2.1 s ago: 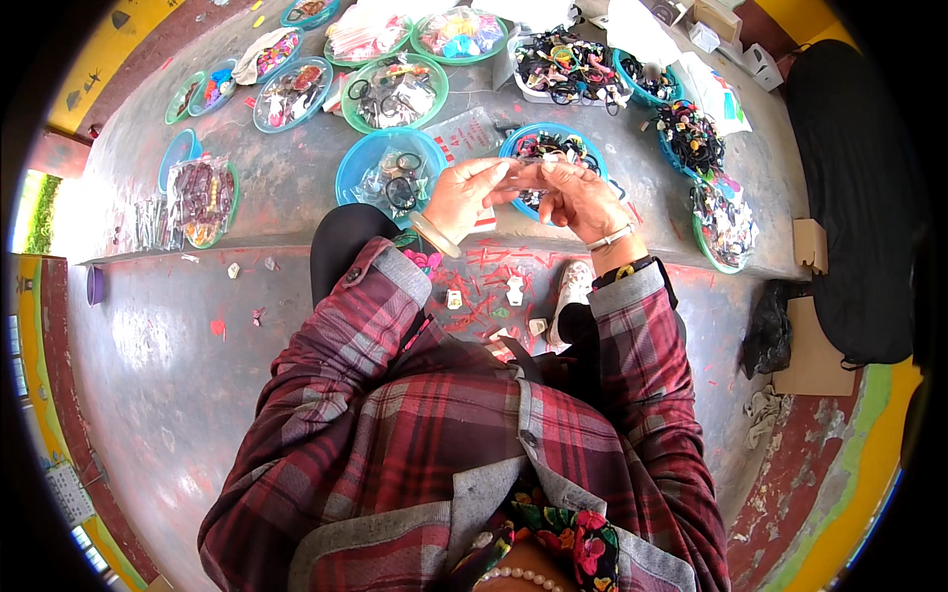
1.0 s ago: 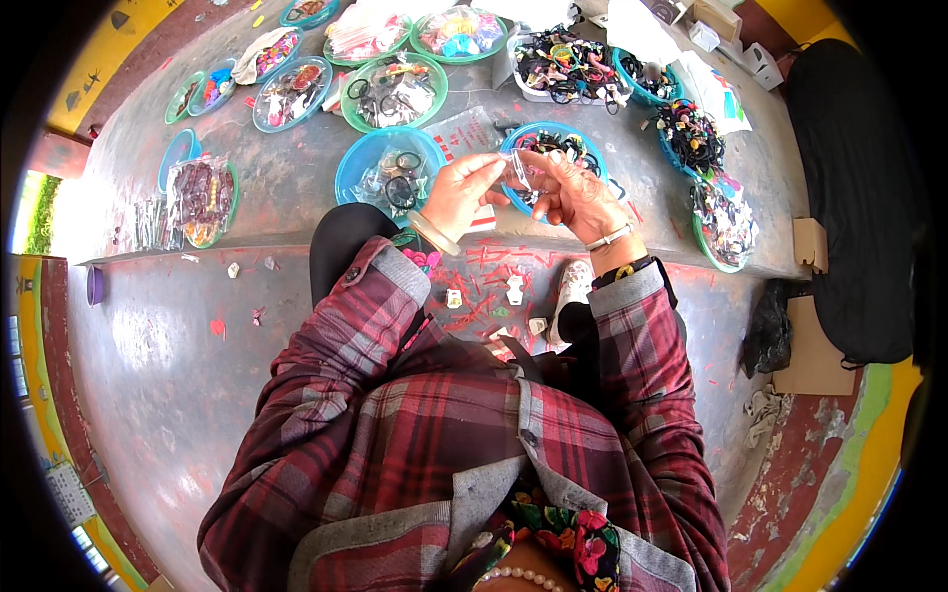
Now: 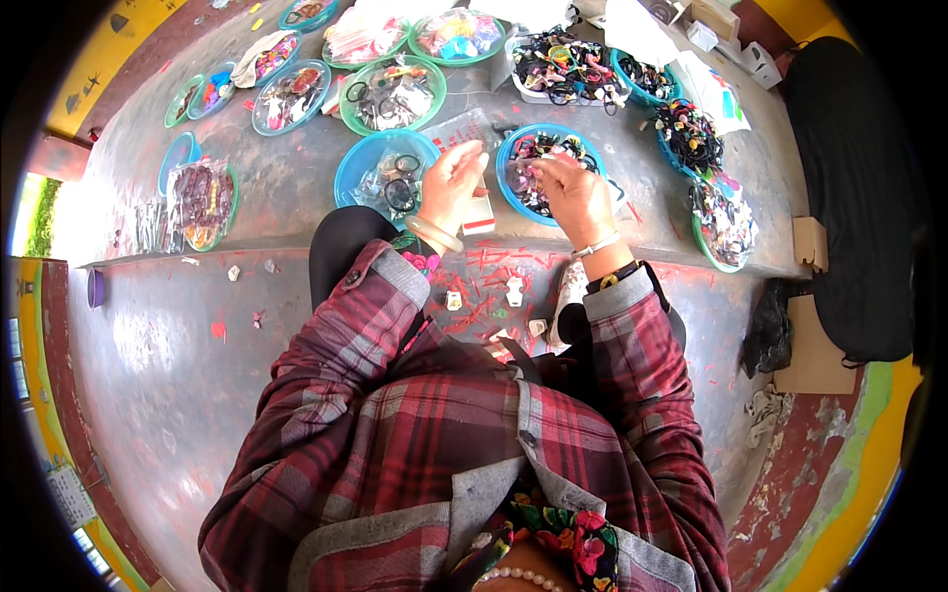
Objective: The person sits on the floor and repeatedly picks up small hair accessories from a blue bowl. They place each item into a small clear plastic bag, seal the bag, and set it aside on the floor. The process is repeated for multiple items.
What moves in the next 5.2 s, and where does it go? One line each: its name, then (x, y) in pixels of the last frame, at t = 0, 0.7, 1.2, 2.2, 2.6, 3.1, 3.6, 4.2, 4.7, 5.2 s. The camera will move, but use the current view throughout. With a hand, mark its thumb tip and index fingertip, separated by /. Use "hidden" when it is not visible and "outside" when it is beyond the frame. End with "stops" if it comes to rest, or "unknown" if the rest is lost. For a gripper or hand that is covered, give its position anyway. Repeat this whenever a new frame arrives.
small clear plastic bag: (521, 176) (498, 186) (484, 167) (468, 159) (470, 159) (481, 165) (486, 169) stops
bunch of black hair ties: hidden hidden hidden hidden (556, 148) (569, 133) (600, 174) hidden hidden hidden
left hand: (487, 160)/(487, 148) (495, 176)/(509, 175) (479, 159)/(488, 156) (460, 153)/(466, 150) (466, 153)/(474, 153) (475, 159)/(484, 160) (479, 163)/(487, 165) stops
right hand: (541, 173)/(535, 164) (515, 209)/(513, 202) (551, 162)/(547, 148) (520, 180)/(517, 172) (565, 155)/(564, 153) (590, 144)/(590, 139) (599, 165)/(598, 159) (525, 169)/(527, 171) (524, 173)/(527, 176) (543, 160)/(544, 156)

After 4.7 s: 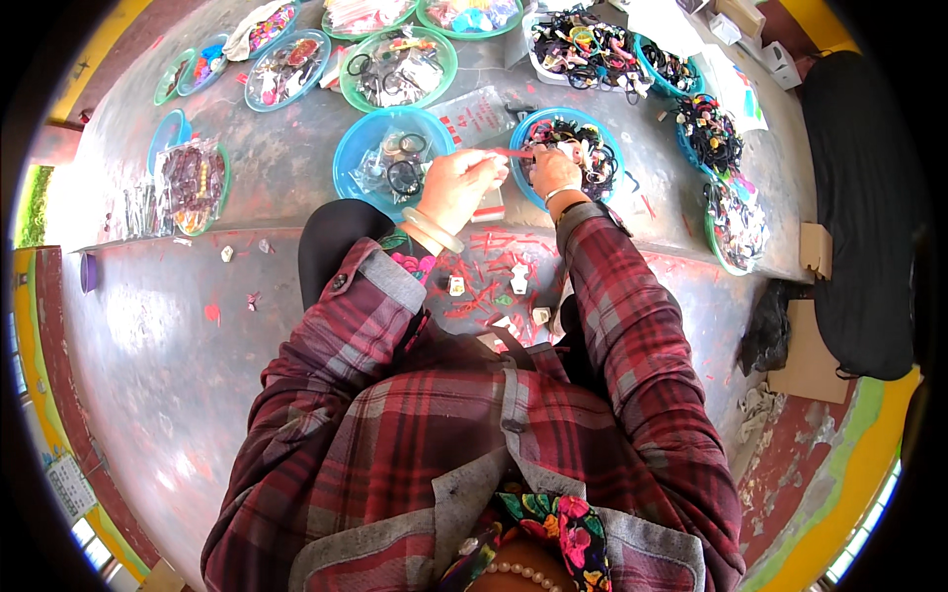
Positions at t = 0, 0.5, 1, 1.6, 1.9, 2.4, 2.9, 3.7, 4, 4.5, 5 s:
small clear plastic bag: (502, 164) (504, 164) (506, 161) (502, 163) (506, 164) (509, 164) (513, 172) (512, 182) (513, 182) (516, 188) (513, 173)
pink hair tie with bead: hidden (563, 145) (590, 134) (619, 143) (620, 134) (592, 134) (537, 169) (527, 174) (524, 168) (526, 175) (519, 171)
left hand: (497, 161)/(502, 160) (493, 161)/(499, 161) (498, 159)/(502, 158) (497, 159)/(500, 158) (500, 159)/(504, 160) (500, 160)/(505, 159) (510, 169)/(517, 169) (512, 167)/(526, 170) (512, 165)/(528, 171) (518, 167)/(533, 177) (500, 152)/(524, 156)
right hand: (537, 160)/(540, 162) (558, 147)/(559, 142) (600, 124)/(590, 113) (631, 141)/(628, 118) (626, 131)/(613, 116) (600, 127)/(587, 126) (526, 164)/(530, 161) (535, 180)/(527, 169) (538, 172)/(533, 156) (532, 181)/(526, 143) (571, 163)/(555, 136)

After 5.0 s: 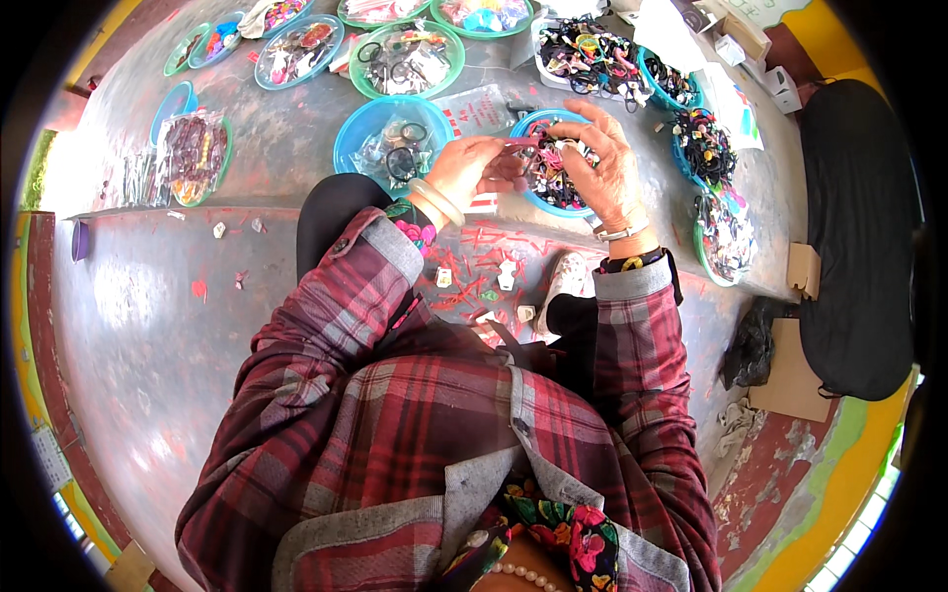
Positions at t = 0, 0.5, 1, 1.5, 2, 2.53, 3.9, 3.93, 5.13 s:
pink hair tie with bead: (517, 158) (516, 163) (515, 154) (519, 161) (523, 178) (519, 170) stops
left hand: (500, 140)/(523, 146) (504, 143)/(522, 148) (493, 132)/(518, 141) (508, 140)/(524, 140) (521, 154)/(535, 157) (513, 144)/(529, 151) stops
right hand: (568, 154)/(554, 127) (549, 170)/(529, 150) (561, 155)/(552, 142) (554, 165)/(543, 149) (536, 197)/(528, 181) (539, 177)/(533, 159) (534, 178)/(527, 159) (534, 175)/(529, 154) (528, 178)/(525, 165)

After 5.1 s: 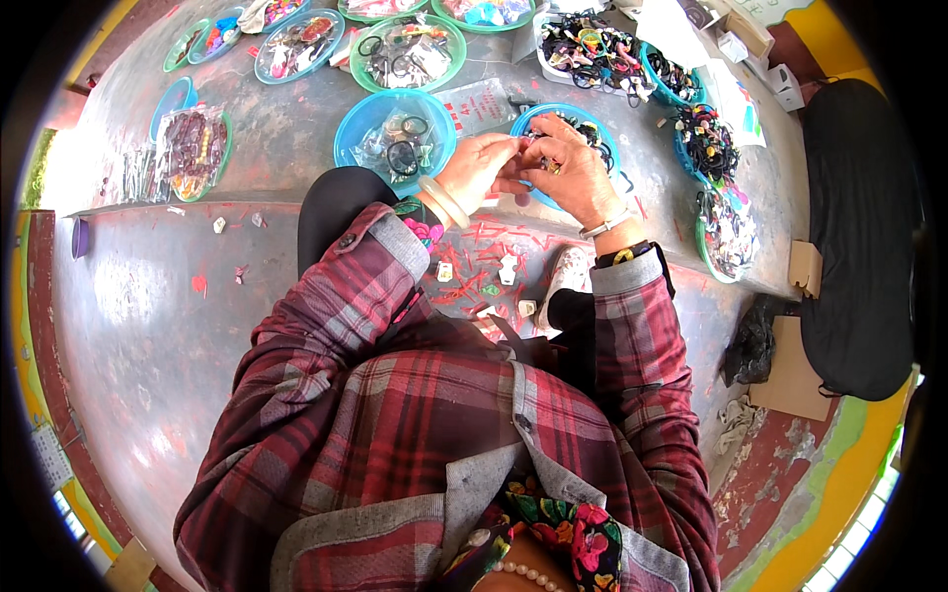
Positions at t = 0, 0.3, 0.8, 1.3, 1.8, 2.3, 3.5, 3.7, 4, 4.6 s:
small clear plastic bag: (515, 163) (515, 161) (515, 160) (522, 162) (525, 143) (514, 148) (507, 172) (514, 183) (515, 184) (508, 188)
pink hair tie with bead: (515, 166) (515, 165) (516, 166) (524, 174) (526, 151) (520, 154) (507, 182) (513, 197) (514, 199) (506, 200)
left hand: (512, 140)/(531, 150) (511, 137)/(532, 145) (510, 134)/(532, 144) (520, 150)/(538, 147) (504, 131)/(518, 127) (485, 137)/(503, 133) (483, 160)/(498, 160) (499, 172)/(515, 170) (498, 175)/(512, 167) (482, 168)/(497, 166)
right hand: (531, 172)/(527, 159) (535, 164)/(533, 160) (533, 156)/(532, 156) (540, 152)/(538, 153) (537, 144)/(547, 136) (540, 154)/(538, 156) (542, 175)/(535, 158) (537, 181)/(532, 177) (542, 178)/(536, 179) (540, 171)/(534, 171)

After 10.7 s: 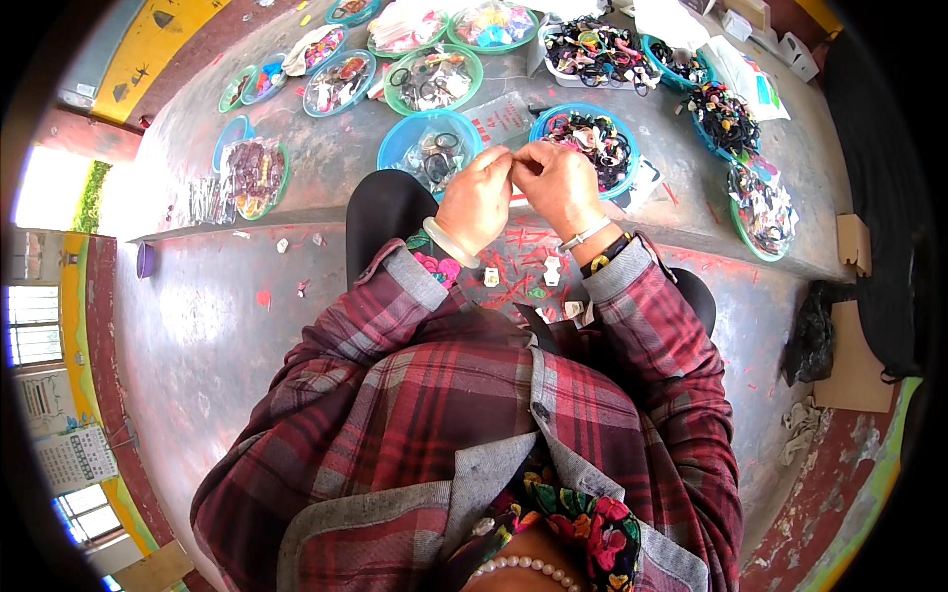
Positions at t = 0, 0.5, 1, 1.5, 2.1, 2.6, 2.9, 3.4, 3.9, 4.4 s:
small clear plastic bag: (512, 181) (498, 168) (440, 162) (462, 165) (474, 170) (473, 173) (478, 175) (499, 185) (508, 189) (509, 189)
pink hair tie with bead: hidden (501, 175) (442, 171) (461, 174) (473, 176) (472, 179) (476, 180) (501, 189) (510, 195) (510, 195)
left hand: (505, 173)/(514, 155) (493, 163)/(502, 158) (423, 138)/(438, 136) (453, 145)/(467, 144) (461, 148)/(476, 148) (463, 148)/(476, 148) (467, 149)/(480, 150) (478, 157)/(494, 157) (494, 168)/(505, 166) (489, 166)/(501, 166)
right hand: (518, 163)/(522, 161) (526, 158)/(524, 156) (547, 161)/(542, 160) (528, 227)/(526, 219) (523, 222)/(521, 215) (515, 257)/(508, 222) (521, 218)/(518, 199) (520, 169)/(522, 164) (527, 165)/(525, 166) (529, 171)/(522, 161)

